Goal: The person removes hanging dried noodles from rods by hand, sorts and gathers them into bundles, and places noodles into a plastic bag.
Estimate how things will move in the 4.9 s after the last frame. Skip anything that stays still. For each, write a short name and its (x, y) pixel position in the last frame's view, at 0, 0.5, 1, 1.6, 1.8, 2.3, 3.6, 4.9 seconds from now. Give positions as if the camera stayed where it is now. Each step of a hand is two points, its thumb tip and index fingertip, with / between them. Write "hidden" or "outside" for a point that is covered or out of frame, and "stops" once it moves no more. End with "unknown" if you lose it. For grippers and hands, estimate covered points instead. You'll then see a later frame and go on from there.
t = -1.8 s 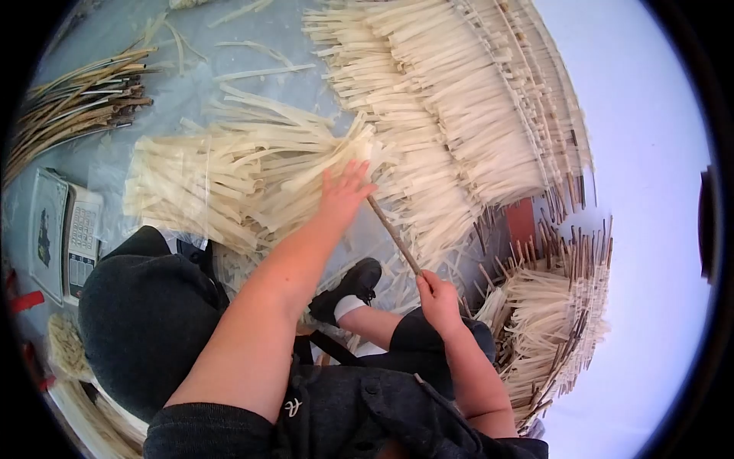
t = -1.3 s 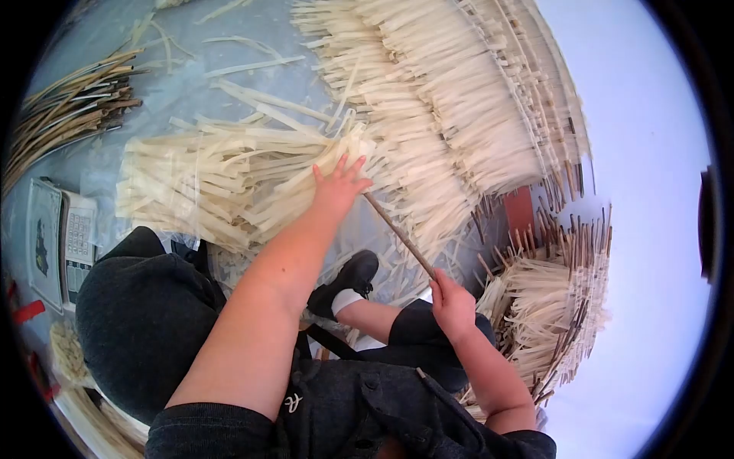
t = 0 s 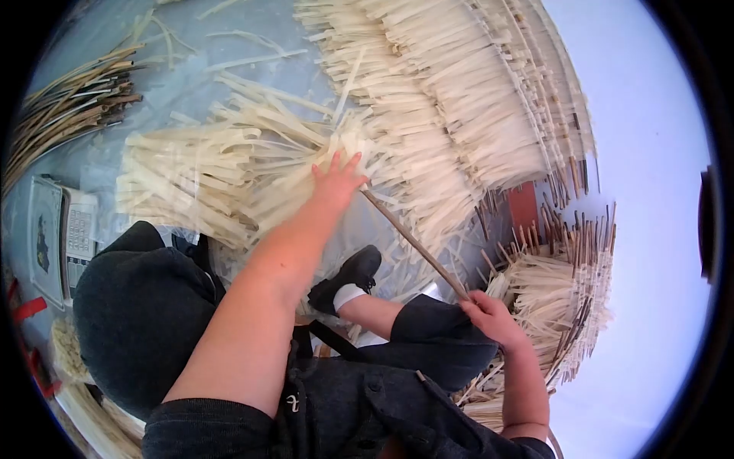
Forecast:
long wooden rod: (442, 271) (411, 250) (448, 300) (484, 280) (490, 320) (493, 375) (116, 141) hidden
left hand: (346, 191)/(365, 179) (343, 192)/(361, 177) (332, 181)/(347, 163) (428, 199)/(438, 197) (378, 150)/(382, 144) (358, 170)/(348, 159) (319, 279)/(329, 264) (98, 96)/(101, 97)
right hand: (466, 308)/(460, 308) (414, 250)/(404, 264) (467, 313)/(450, 326) (488, 296)/(492, 284) (494, 337)/(500, 323) (493, 393)/(502, 378) (427, 339)/(438, 340) (261, 171)/(262, 165)

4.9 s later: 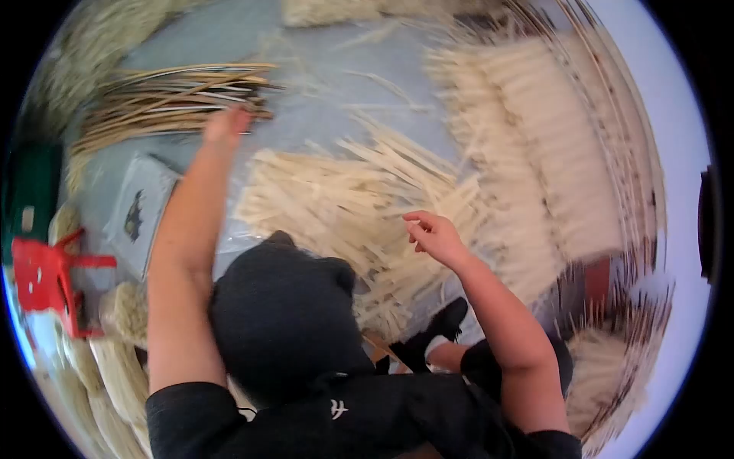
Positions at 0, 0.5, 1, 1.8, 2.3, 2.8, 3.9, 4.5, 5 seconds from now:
bundle of dried flat noodles: (411, 212) (411, 212) (464, 245) (459, 238) (460, 260) (482, 271) (428, 261) stops
left hand: (234, 105)/(237, 107) (430, 190)/(422, 183) (450, 243)/(454, 218) (453, 189)/(453, 187) (444, 243)/(440, 232) (482, 258)/(470, 240) (409, 249)/(399, 231) (410, 240)/(402, 226) (414, 250)/(397, 226)
right hand: (407, 228)/(405, 220) (474, 271)/(475, 278) (468, 250)/(466, 250) (468, 254)/(463, 260) (475, 255)/(462, 262) (495, 245)/(475, 239) (436, 169)/(439, 170) (414, 187)/(413, 185) (406, 197)/(410, 192)

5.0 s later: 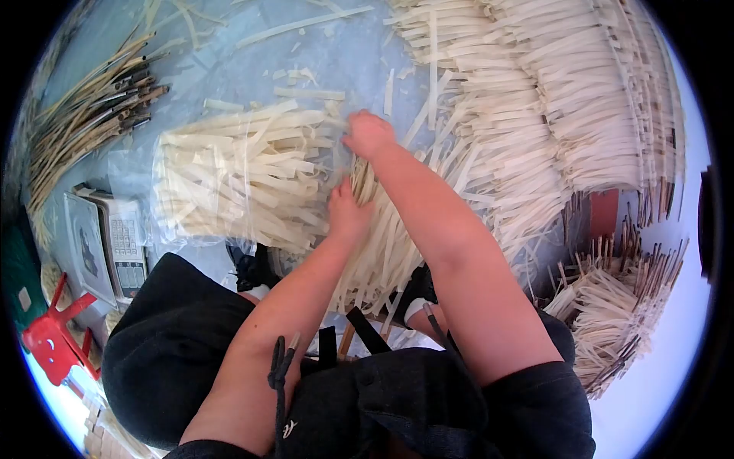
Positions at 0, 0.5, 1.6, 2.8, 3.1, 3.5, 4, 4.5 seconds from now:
bundle of dried flat noodles: (383, 232) (390, 226) (384, 235) (385, 234) (384, 236) (368, 220) (376, 213) (376, 210)
left hand: (369, 203)/(343, 174) (360, 199)/(345, 176) (367, 185)/(364, 184) (368, 183)/(354, 173) (372, 185)/(358, 174) (362, 173)/(344, 161) (357, 172)/(332, 158) (359, 171)/(334, 158)
right hand: (347, 135)/(352, 125) (491, 97)/(495, 106) (477, 201)/(447, 188) (453, 172)/(456, 173) (461, 201)/(464, 214) (385, 175)/(397, 183) (415, 167)/(414, 161) (401, 133)/(422, 96)

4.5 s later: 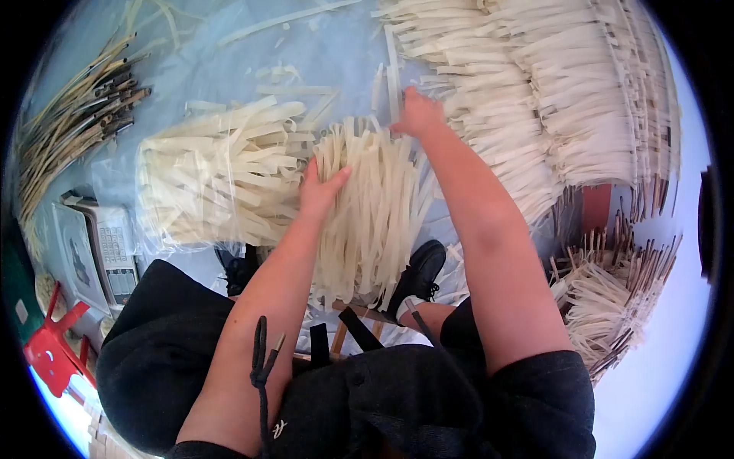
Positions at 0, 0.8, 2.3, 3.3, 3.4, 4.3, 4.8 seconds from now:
bundle of dried flat noodles: (365, 209) (369, 218) (357, 248) (486, 449) (493, 440) (459, 431) (453, 434)
left hand: (346, 170)/(321, 156) (348, 166)/(323, 152) (373, 218)/(355, 189) outside/(568, 420) outside/(588, 411) (495, 442)/(501, 396) (491, 456)/(515, 379)
right hand: (390, 129)/(411, 91) (422, 230)/(428, 213) (377, 237)/(372, 205) outside/(592, 416) outside/(593, 395) outside/(502, 394) (581, 455)/(589, 342)

